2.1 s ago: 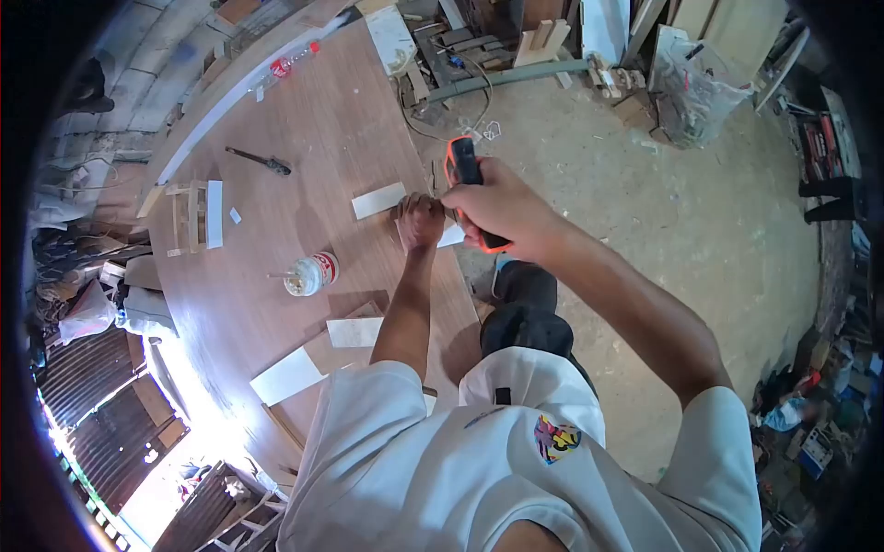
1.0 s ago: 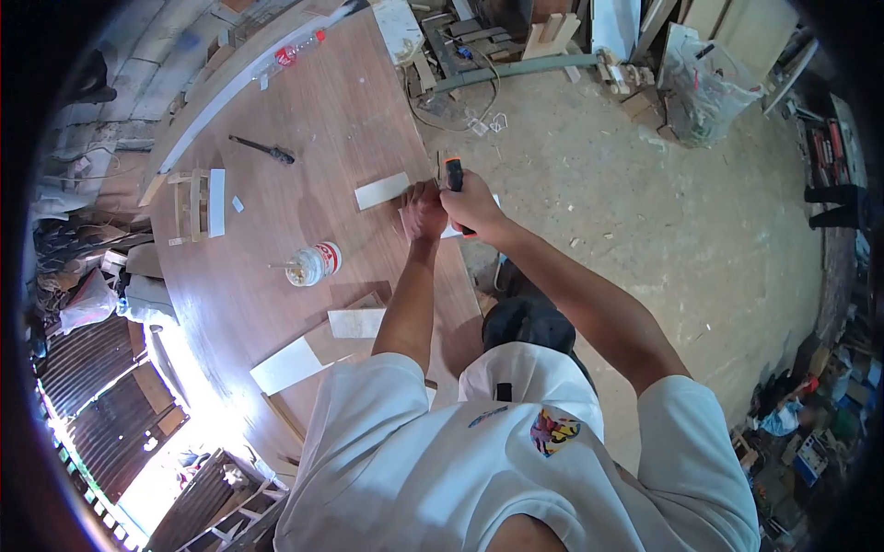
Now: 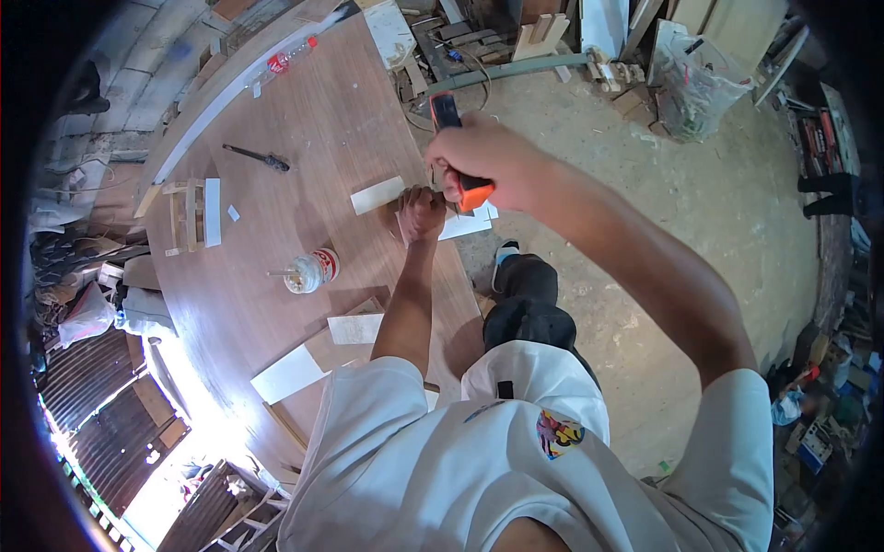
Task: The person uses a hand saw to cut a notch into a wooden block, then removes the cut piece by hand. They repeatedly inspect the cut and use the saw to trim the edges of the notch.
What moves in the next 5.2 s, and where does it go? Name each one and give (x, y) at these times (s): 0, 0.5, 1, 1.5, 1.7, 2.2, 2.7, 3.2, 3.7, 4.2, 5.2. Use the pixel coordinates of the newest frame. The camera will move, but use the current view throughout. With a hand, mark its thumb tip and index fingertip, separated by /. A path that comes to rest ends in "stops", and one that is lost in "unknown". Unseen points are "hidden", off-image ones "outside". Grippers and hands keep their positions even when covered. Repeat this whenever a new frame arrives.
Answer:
hand saw with orange and black handle: (453, 163) (443, 175) (450, 178) (448, 173) (448, 172) (467, 196) (473, 260) (573, 223) (598, 250) (597, 257) (583, 291)
notched white wooden board: (452, 221) (447, 224) (446, 224) (448, 223) (450, 222) (453, 220) (453, 213) (449, 214) (433, 203) (456, 177) (500, 267)
left hand: (436, 196)/(432, 196) (442, 192)/(434, 184) (437, 193)/(431, 187) (436, 194)/(432, 193) (437, 195)/(432, 194) (442, 196)/(441, 191) (432, 193)/(428, 192) (448, 221)/(434, 198) (437, 222)/(433, 184) (454, 195)/(454, 193) (532, 315)/(519, 220)
right hand: (428, 153)/(440, 150) (437, 185)/(438, 189) (439, 189)/(442, 187) (439, 184)/(440, 186) (437, 175)/(438, 177) (458, 244)/(463, 237) (476, 291)/(478, 289) (563, 296)/(564, 297) (588, 297)/(589, 299) (588, 296)/(587, 297) (583, 316)/(581, 317)

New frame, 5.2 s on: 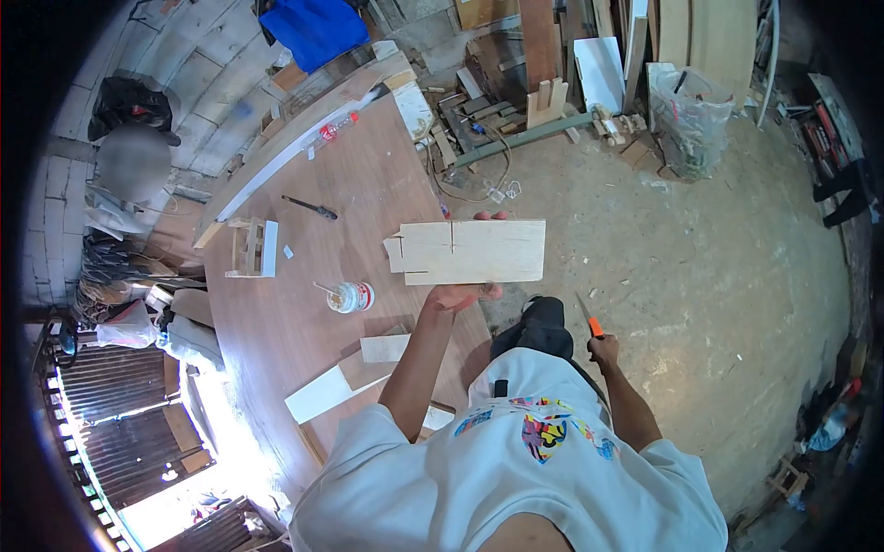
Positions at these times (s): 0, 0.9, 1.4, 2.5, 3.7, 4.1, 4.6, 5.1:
hand saw with orange and black handle: (591, 320) (545, 246) (499, 219) (487, 250) (447, 240) (440, 229) (447, 235) (456, 243)
notched white wooden board: (472, 253) (458, 257) (447, 264) (462, 273) (462, 276) (442, 275) (445, 277) (458, 277)
left hand: (504, 293)/(481, 217) (490, 290)/(464, 226) (477, 297)/(460, 231) (457, 277)/(448, 255) (455, 264)/(454, 264) (454, 260)/(450, 254) (457, 267)/(452, 255) (455, 258)/(452, 249)
right hand: (592, 344)/(591, 346) (546, 275)/(552, 274) (509, 264)/(515, 258) (489, 300)/(490, 276) (437, 263)/(441, 255) (428, 241)/(431, 239) (438, 247)/(438, 248) (451, 255)/(450, 251)

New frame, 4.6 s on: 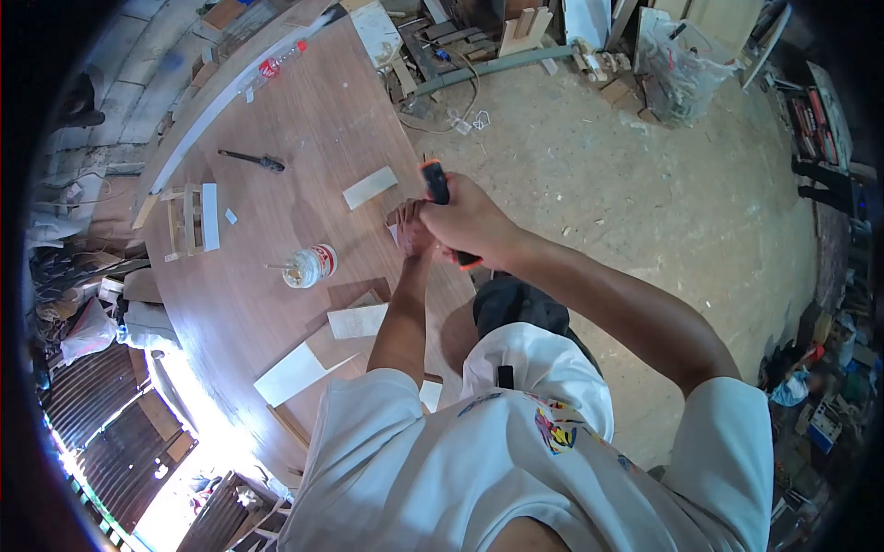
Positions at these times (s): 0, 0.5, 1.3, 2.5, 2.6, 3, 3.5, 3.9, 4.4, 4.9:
hand saw with orange and black handle: (442, 197) (443, 200) (450, 208) (459, 212) (455, 211) (461, 222) (450, 216) (446, 207) (459, 241) (456, 229)
notched white wooden board: (418, 229) (436, 231) (436, 232) (440, 232) (440, 232) (441, 233) (439, 229) stops
right hand: (430, 215)/(430, 215) (438, 216)/(436, 210) (447, 228)/(445, 218) (452, 229)/(455, 220) (447, 223)/(450, 215) (455, 251)/(451, 236) (445, 252)/(446, 241) (444, 242)/(449, 233) (456, 298)/(467, 301) (458, 275)/(463, 275)

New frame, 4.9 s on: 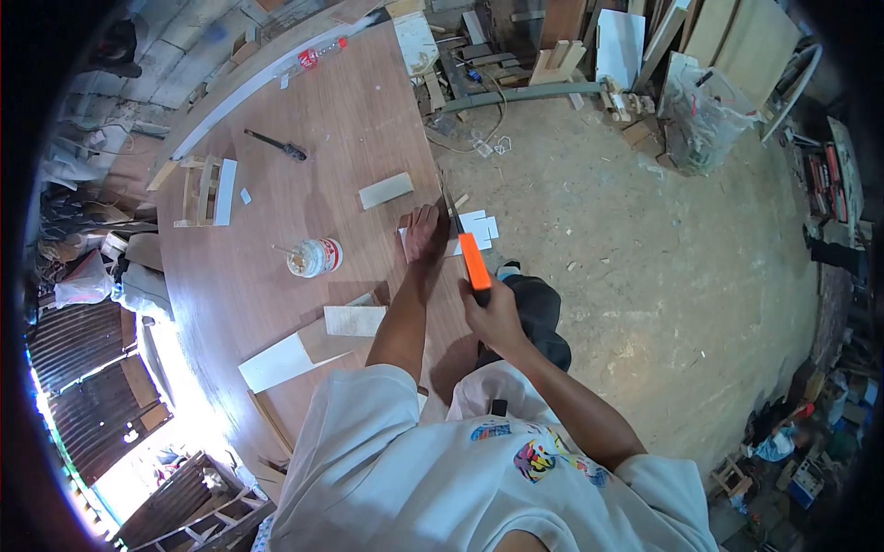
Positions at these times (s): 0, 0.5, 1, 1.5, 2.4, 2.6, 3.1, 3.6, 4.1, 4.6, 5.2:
hand saw with orange and black handle: (466, 240) (462, 233) (462, 231) (462, 230) (480, 253) (466, 234) (462, 231) (456, 221) (458, 219) (457, 219) (466, 252)
right hand: (461, 284)/(466, 286) (462, 285)/(468, 286) (461, 281)/(466, 282) (459, 283)/(465, 283) (483, 316)/(490, 313) (462, 285)/(468, 283) (458, 285)/(464, 283) (454, 277)/(459, 274) (456, 271)/(462, 268) (454, 266)/(459, 262) (463, 317)/(470, 312)

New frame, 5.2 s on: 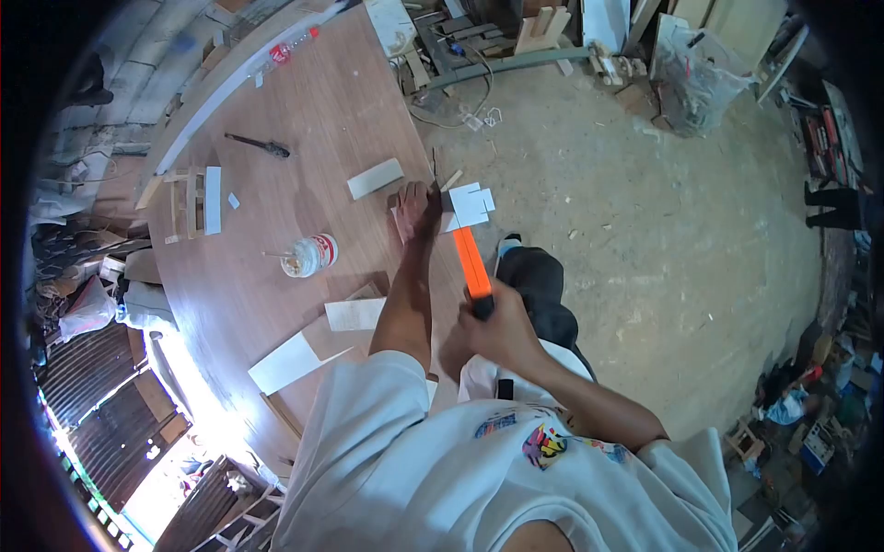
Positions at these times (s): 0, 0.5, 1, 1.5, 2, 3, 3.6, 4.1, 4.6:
hand saw with orange and black handle: (461, 240) (463, 237) (474, 217) (452, 172) (471, 214) (468, 210) (451, 196) (455, 197) (460, 200)
left hand: (431, 201)/(425, 203) (432, 199)/(426, 204) (439, 203)/(435, 204) (437, 193)/(432, 192) stops
right hand: (465, 309)/(471, 302) (468, 314)/(474, 307) (465, 259)/(471, 256) (436, 179)/(442, 176) (480, 273)/(481, 255) (474, 262)/(475, 250) (451, 228)/(454, 222) (456, 232)/(460, 229) (461, 247)/(465, 238)

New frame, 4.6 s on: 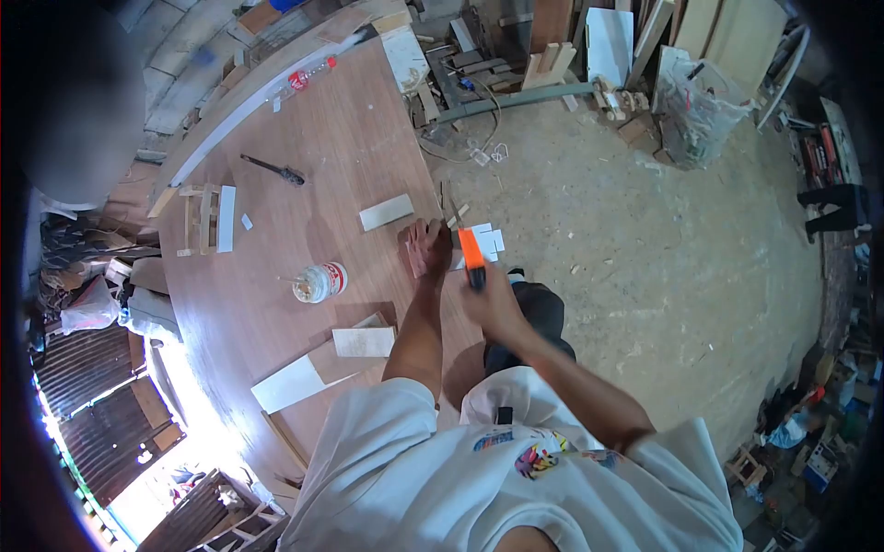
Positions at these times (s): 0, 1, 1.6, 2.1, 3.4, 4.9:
hand saw with orange and black handle: (467, 237) (475, 266) (484, 258) (485, 271) (452, 216) (453, 219)
left hand: (443, 229)/(438, 227) (442, 230)/(438, 226) (453, 237)/(450, 233) (442, 218)/(436, 220) (436, 211)/(430, 209) (436, 220)/(431, 219)
right hand: (466, 282)/(471, 274) (478, 326)/(480, 315) (479, 306)/(484, 291) (494, 336)/(495, 317) (452, 244)/(453, 235) (455, 255)/(458, 248)

